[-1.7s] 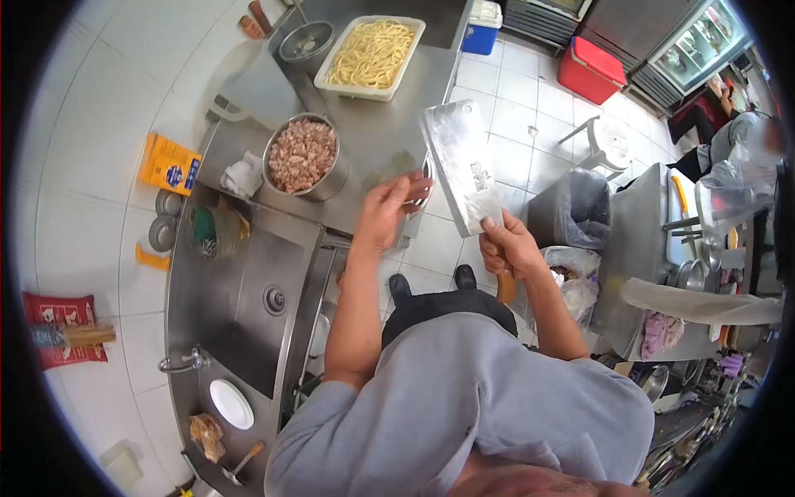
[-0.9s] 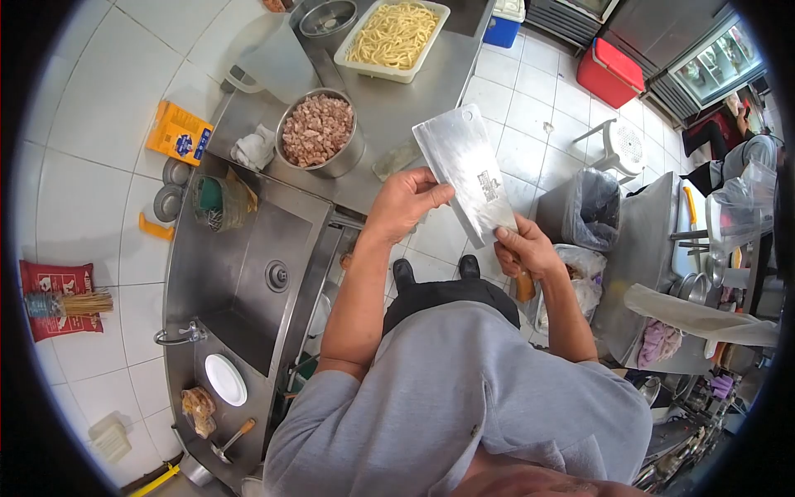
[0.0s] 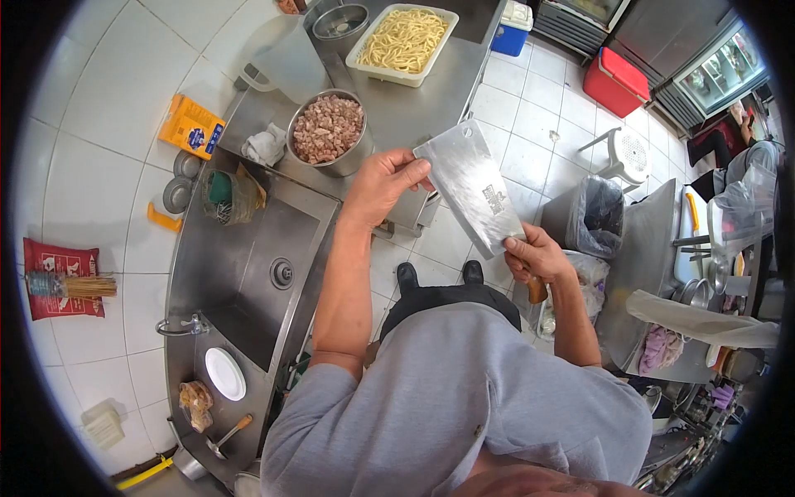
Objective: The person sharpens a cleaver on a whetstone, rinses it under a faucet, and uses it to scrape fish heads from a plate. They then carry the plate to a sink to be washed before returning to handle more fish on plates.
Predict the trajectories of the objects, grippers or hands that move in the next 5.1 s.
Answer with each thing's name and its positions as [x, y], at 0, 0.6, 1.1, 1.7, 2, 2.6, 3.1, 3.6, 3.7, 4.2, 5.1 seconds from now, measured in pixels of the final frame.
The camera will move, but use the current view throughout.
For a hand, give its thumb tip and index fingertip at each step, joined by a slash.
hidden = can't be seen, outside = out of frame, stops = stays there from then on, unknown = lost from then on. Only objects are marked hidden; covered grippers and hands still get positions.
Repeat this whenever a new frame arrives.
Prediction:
cleaver with wooden handle: [482, 207] [472, 196] [457, 204] [456, 209] [461, 212] [449, 219] [446, 216] [513, 207] [481, 217] [259, 284] [219, 300]
chrome faucet handle: [197, 326] [197, 326] [197, 326] [197, 326] [197, 326] [197, 326] [197, 326] [197, 326] [197, 326] [189, 319] [223, 311]
left hand: [429, 163]/[432, 173] [379, 197]/[427, 163] [391, 182]/[435, 156] [434, 200]/[450, 171] [438, 207]/[455, 174] [455, 226]/[469, 192] [455, 223]/[469, 185] [333, 277]/[342, 283] [296, 297]/[305, 297] [190, 316]/[186, 317] [204, 320]/[196, 315]
right hand: [507, 238]/[498, 240] [508, 242]/[487, 216] [499, 250]/[474, 225] [500, 254]/[472, 230] [501, 255]/[471, 232] [493, 257]/[466, 237] [492, 257]/[463, 240] [527, 237]/[528, 243] [503, 242]/[506, 248] [265, 279]/[268, 280] [217, 299]/[221, 302]

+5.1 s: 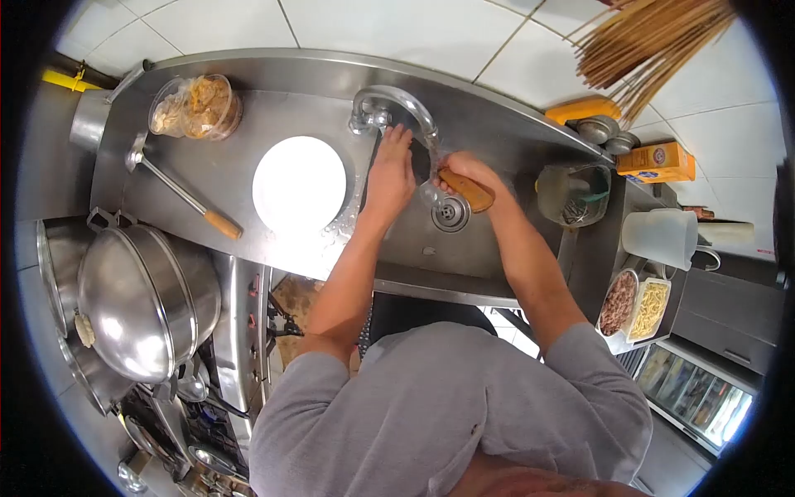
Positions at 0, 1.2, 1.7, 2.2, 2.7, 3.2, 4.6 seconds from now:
cleaver with wooden handle: [437, 170] [475, 218] [468, 222] [561, 261] [619, 399] [587, 466] [607, 400]
gray-green whetstone: [579, 342] [579, 342] [579, 342] [579, 342] [578, 344] [578, 347] [694, 191]
left hand: [408, 156]/[407, 133] [412, 145]/[408, 141] [429, 158]/[420, 144] [392, 96]/[398, 93] [566, 311]/[560, 304] [574, 369]/[592, 358] [701, 214]/[707, 207]
right hand: [438, 165]/[435, 174] [478, 242]/[477, 221] [475, 251]/[471, 242] [557, 292]/[549, 289] [602, 413]/[601, 406] [578, 469]/[576, 465] [601, 405]/[598, 406]

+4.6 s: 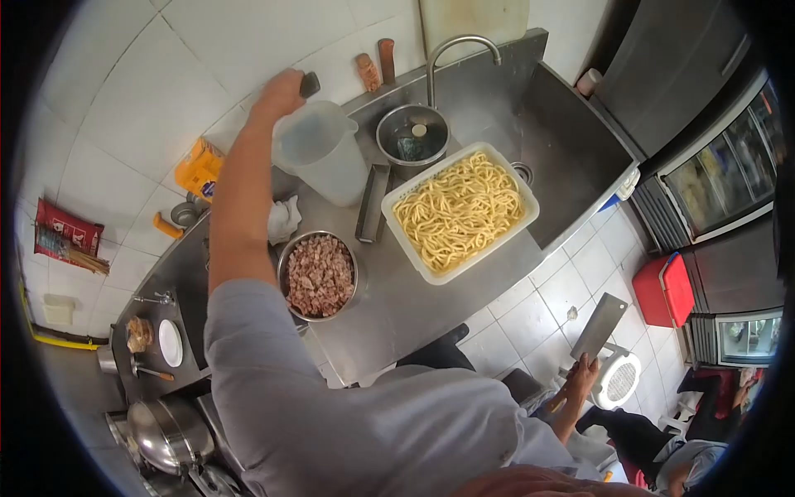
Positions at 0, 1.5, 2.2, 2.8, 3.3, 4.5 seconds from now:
cleaver with wooden handle: [593, 339] [586, 342] [653, 297] [696, 306] [713, 281] [719, 362]
left hand: [300, 95]/[300, 79] [285, 109]/[285, 107] [634, 245]/[630, 247] [695, 290]/[682, 297] [709, 277]/[705, 276] [734, 332]/[731, 332]
right hand: [586, 353]/[583, 357] [582, 354]/[577, 359] [647, 309]/[641, 311] [695, 310]/[690, 310] [711, 285]/[708, 286] [718, 363]/[715, 363]

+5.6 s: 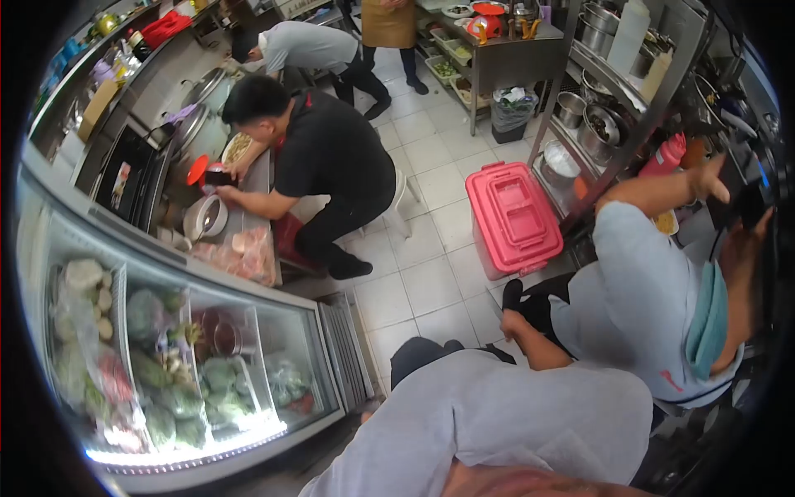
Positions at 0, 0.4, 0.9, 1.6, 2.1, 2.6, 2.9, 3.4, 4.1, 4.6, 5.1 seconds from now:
cleaver with wooden handle: [482, 281] [458, 200] [472, 132] [441, 42] [432, 2] outside stops
off-white cloth: hidden hidden [471, 21] [471, 21] [471, 21] [471, 21] [471, 21] [471, 21] [421, 23] [408, 23] [402, 28]
left hand: [379, 402]/[376, 395] [372, 309]/[370, 311] [419, 107]/[420, 112] [387, 96]/[387, 103] [375, 72]/[376, 76] [365, 73]/[364, 78] [362, 56]/[361, 60] [381, 46]/[382, 50] [430, 17]/[432, 23] [414, 16]/[415, 20] [408, 24]/[408, 27]
right hand: [508, 331]/[511, 330] [461, 210]/[465, 205] [470, 140]/[474, 138] [441, 50]/[445, 50] [432, 7]/[436, 4] outside outside [431, 3]/[433, 3] [428, 13]/[430, 18] [446, 17]/[449, 20] [436, 33]/[436, 38]

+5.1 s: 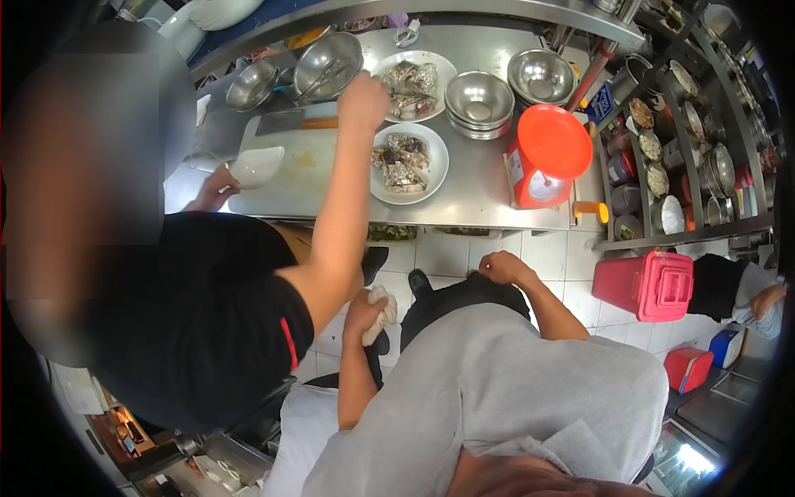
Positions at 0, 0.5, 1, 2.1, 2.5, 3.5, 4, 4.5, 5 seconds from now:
off-white cloth: [379, 312] hidden hidden hidden [448, 387] [436, 386] [432, 384] [416, 357] [436, 314]
left hand: [386, 300]/[375, 294] [441, 384]/[432, 377] [449, 391]/[442, 382] [446, 389]/[444, 381] [450, 383]/[442, 386] [430, 380]/[419, 377] [426, 379]/[413, 374] [403, 355]/[391, 350] [431, 321]/[423, 309]
right hand: [480, 271]/[480, 272] [510, 273]/[508, 272] [519, 276]/[518, 272] [523, 271]/[520, 267] [523, 273]/[520, 270] [514, 271]/[510, 268] [515, 272]/[512, 269] [508, 271]/[506, 267] [492, 273]/[490, 266]

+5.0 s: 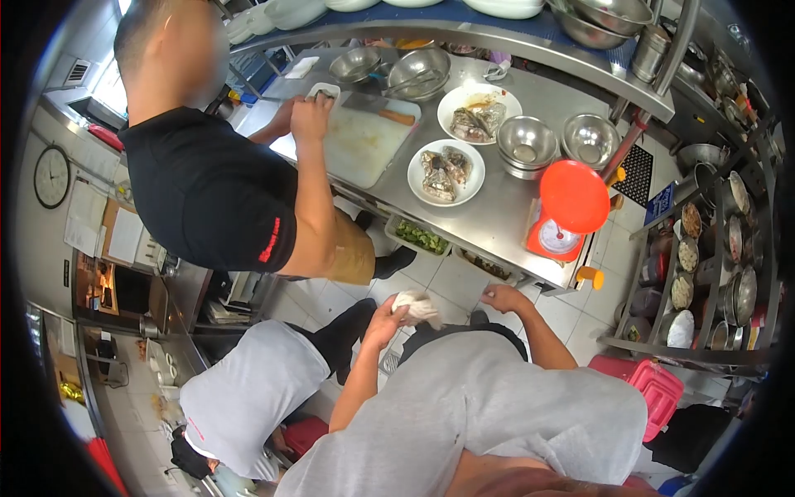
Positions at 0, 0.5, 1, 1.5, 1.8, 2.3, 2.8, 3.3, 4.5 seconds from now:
off-white cloth: [415, 307] [426, 276] [360, 135] [349, 128] [309, 165] [294, 173] [314, 134] [342, 152] [302, 120]
left hand: [406, 307]/[406, 296] [412, 293]/[405, 271] [315, 279]/[315, 271] [310, 259]/[312, 256] [312, 224]/[315, 225] [298, 211]/[304, 213] [283, 218]/[288, 220] [301, 218]/[308, 222] [301, 231]/[305, 233]
right hand: [481, 299]/[484, 294] [439, 260]/[416, 268] [360, 149]/[360, 132] [351, 133]/[349, 121] [315, 166]/[308, 160] [305, 171]/[297, 172] [322, 138]/[315, 134] [346, 156]/[345, 146] [294, 138]/[293, 129]

